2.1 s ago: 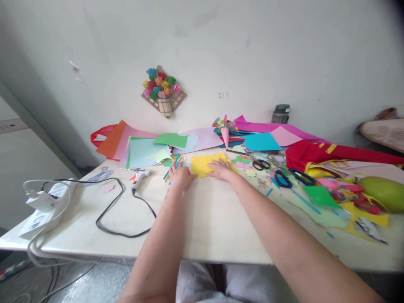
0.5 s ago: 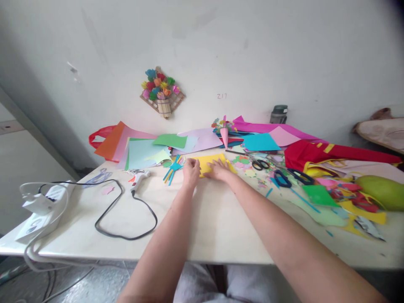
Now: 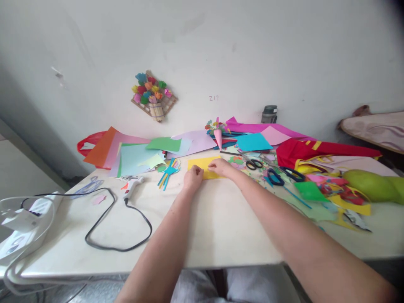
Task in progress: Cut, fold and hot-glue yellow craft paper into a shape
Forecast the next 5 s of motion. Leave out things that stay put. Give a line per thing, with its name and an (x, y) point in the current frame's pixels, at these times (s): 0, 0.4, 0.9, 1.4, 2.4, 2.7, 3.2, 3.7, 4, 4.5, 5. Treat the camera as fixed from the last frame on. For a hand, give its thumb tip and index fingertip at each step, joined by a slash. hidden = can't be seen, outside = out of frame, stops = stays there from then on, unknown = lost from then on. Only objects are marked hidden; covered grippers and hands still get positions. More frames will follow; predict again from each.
left hand: (201, 170)/(201, 172) (203, 174)/(203, 175) (207, 178)/(205, 178) (205, 178)/(205, 178) (203, 177)/(204, 173) (205, 174)/(204, 171) (206, 175)/(207, 173) (206, 175)/(207, 173) (206, 175)/(207, 173) (208, 177)/(214, 176) (214, 183)/(216, 180)
right hand: (210, 168)/(209, 167) (213, 177)/(211, 175) (214, 176)/(211, 176) (211, 175)/(211, 177) (210, 177)/(212, 176) (210, 177)/(212, 176) (215, 174)/(216, 175) (221, 178)/(220, 177) stops

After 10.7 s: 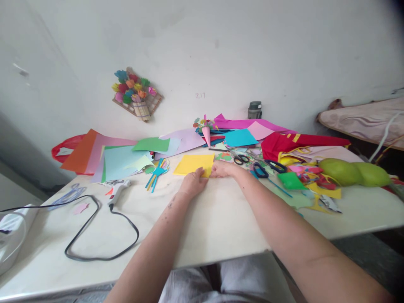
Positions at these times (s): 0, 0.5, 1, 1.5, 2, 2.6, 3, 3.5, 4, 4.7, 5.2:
left hand: (205, 180)/(203, 169) (208, 181)/(211, 175) (209, 181)/(211, 175) (210, 182)/(212, 176) (209, 181)/(208, 170) (204, 175)/(205, 173) stops
right hand: (211, 178)/(215, 178) (213, 178)/(215, 178) (214, 177)/(220, 177) (218, 176)/(222, 178) (217, 177)/(215, 176) (217, 172)/(214, 172) (217, 171)/(215, 171) (217, 171)/(215, 172) (216, 170)/(213, 172) (214, 172)/(212, 171) (212, 173)/(210, 172)

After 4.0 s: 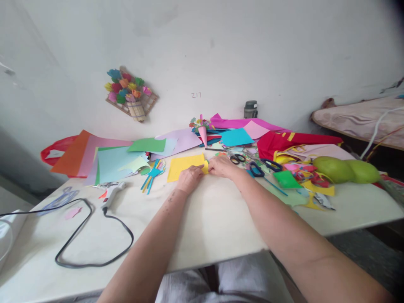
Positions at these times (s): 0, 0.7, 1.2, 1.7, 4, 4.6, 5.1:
left hand: (202, 174)/(204, 175) (201, 175)/(204, 175) (202, 175)/(203, 176) (201, 174)/(201, 176) (202, 173)/(199, 176) (202, 173)/(198, 176) (202, 173)/(194, 162)
right hand: (212, 170)/(210, 172) (210, 172)/(208, 171) (208, 173)/(207, 172) (208, 173)/(208, 173) (210, 174)/(214, 174) (211, 174)/(214, 173) (210, 174)/(213, 156)

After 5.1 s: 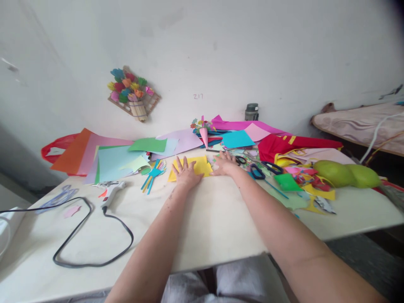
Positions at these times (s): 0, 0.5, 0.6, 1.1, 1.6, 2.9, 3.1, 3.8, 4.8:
left hand: (203, 175)/(195, 163) (206, 174)/(199, 162) (206, 174)/(198, 162) (208, 174)/(195, 161) (186, 180)/(185, 176) (187, 179)/(186, 179) (187, 179)/(185, 180) stops
right hand: (211, 176)/(214, 157) (212, 176)/(214, 156) (211, 176)/(214, 156) (208, 161)/(207, 156) (203, 173)/(201, 173) (199, 176)/(201, 177) (199, 176)/(201, 177) (198, 176)/(202, 175) (196, 175)/(202, 175)

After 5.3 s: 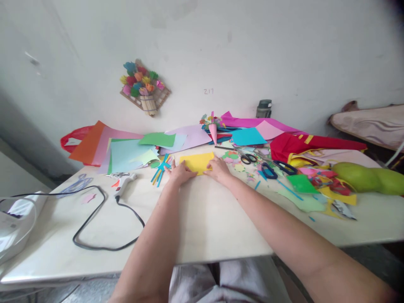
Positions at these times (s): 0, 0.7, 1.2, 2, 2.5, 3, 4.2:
left hand: (198, 174)/(191, 174) (187, 176)/(184, 176) (186, 177)/(183, 177) (186, 177)/(183, 176) (186, 178)/(183, 177) (187, 172)/(183, 172) (187, 174)/(183, 176)

